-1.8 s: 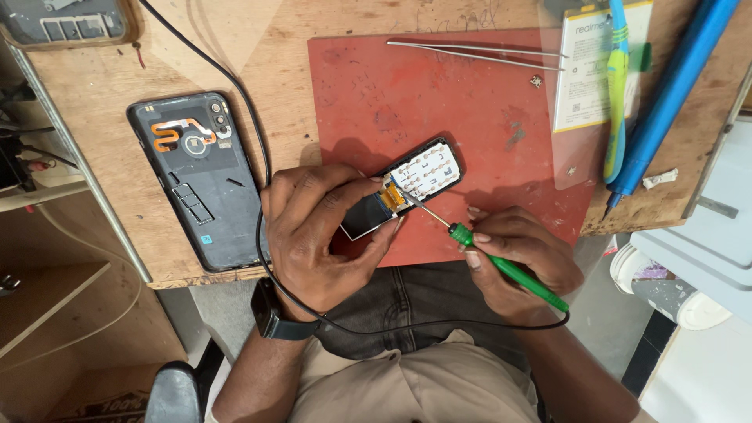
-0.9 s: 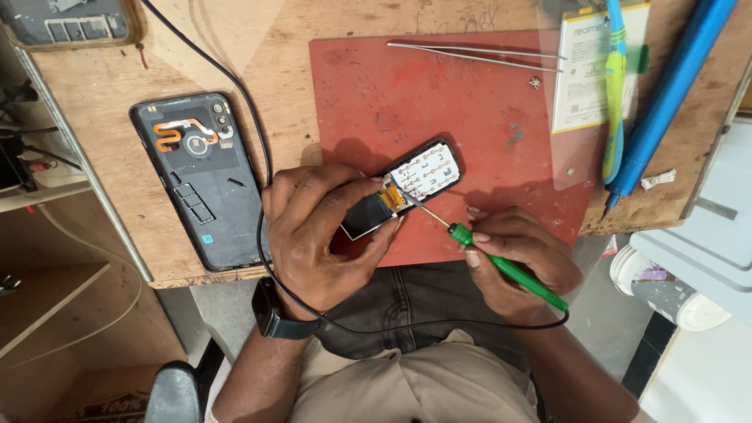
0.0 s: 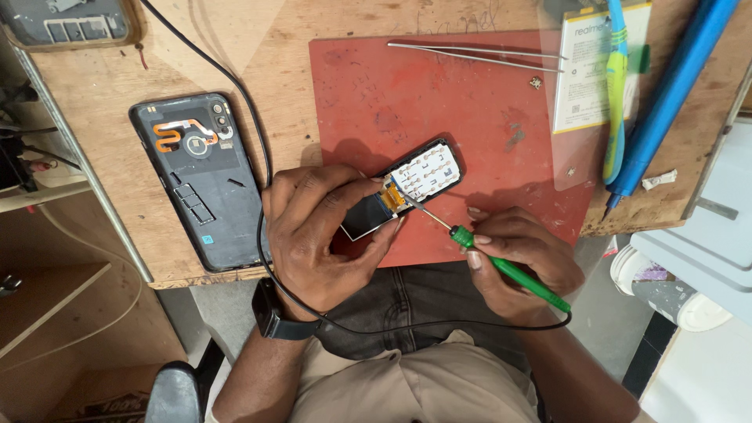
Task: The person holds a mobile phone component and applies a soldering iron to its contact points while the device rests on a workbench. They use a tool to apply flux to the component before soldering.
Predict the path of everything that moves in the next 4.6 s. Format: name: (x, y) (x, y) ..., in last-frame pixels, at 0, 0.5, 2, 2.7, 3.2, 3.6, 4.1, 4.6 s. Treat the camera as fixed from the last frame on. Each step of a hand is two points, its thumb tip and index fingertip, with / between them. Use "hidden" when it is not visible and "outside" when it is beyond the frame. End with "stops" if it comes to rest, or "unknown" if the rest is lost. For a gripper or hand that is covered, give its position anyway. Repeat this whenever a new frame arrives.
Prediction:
left hand: (393, 223)/(374, 183) (394, 222)/(375, 183) (394, 221)/(375, 184) (394, 223)/(374, 182) (388, 205)/(370, 168) stops

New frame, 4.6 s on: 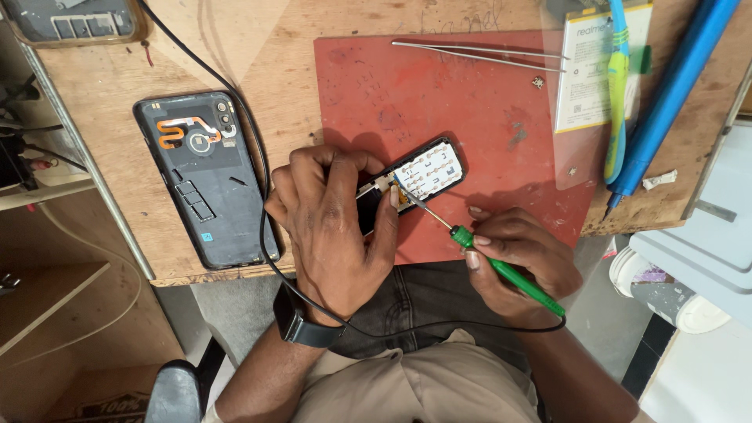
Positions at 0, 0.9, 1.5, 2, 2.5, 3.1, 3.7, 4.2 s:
green-handled soldering iron: (479, 249) (481, 251) (485, 253) (487, 253) (485, 253) (485, 254) (490, 254) (590, 306)
right hand: (466, 244)/(484, 238) (469, 245)/(486, 237) (474, 248)/(489, 241) (477, 248)/(491, 239) (473, 247)/(491, 241) (474, 247)/(491, 241) (481, 249)/(496, 242) (613, 317)/(604, 304)

